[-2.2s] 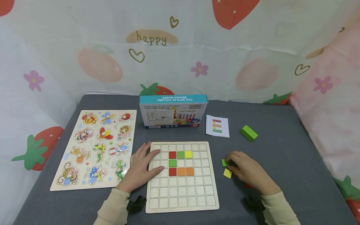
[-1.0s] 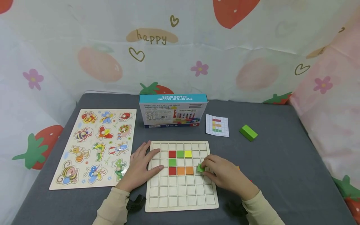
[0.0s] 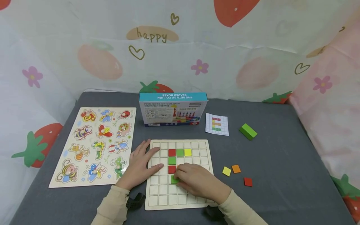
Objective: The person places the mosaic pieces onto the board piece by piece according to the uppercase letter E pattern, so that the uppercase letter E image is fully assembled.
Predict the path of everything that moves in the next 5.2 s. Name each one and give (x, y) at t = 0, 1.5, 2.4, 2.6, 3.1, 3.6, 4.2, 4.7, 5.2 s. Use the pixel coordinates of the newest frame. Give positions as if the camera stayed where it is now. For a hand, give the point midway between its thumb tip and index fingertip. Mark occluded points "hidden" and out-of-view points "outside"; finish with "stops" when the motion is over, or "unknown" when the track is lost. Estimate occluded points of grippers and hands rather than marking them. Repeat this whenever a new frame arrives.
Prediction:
red square mosaic tile: (248, 182) (248, 182) (248, 182) (248, 182) (248, 182) (243, 183) (243, 183) (230, 176) (201, 180)
right hand: (174, 178) (171, 176) (235, 165) (239, 167) (241, 171) (237, 173) (235, 178) (224, 176) (199, 180)

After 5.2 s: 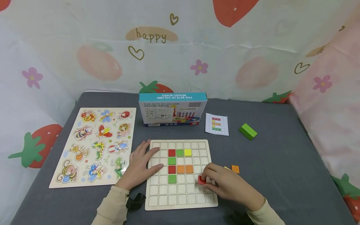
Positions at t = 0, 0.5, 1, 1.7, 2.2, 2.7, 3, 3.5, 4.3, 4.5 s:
red square mosaic tile: (201, 180) (180, 186) (175, 189) stops
right hand: (199, 180) (180, 185) (174, 187) (171, 188) (171, 187) (186, 177) (208, 166) (227, 165) stops

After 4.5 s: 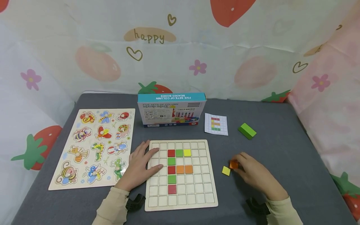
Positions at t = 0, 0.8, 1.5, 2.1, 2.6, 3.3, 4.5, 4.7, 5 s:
orange square mosaic tile: (234, 164) (210, 173) (198, 179) (188, 184) (182, 188) stops
right hand: (226, 164) (206, 172) (194, 178) (185, 180) (180, 186) (178, 187) (219, 168) stops

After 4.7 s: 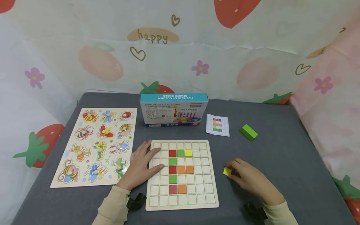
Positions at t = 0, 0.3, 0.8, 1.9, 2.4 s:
yellow square mosaic tile: (227, 171) (227, 172) (225, 171) (199, 185) hidden
right hand: (222, 169) (222, 170) (220, 169) (197, 183) unknown

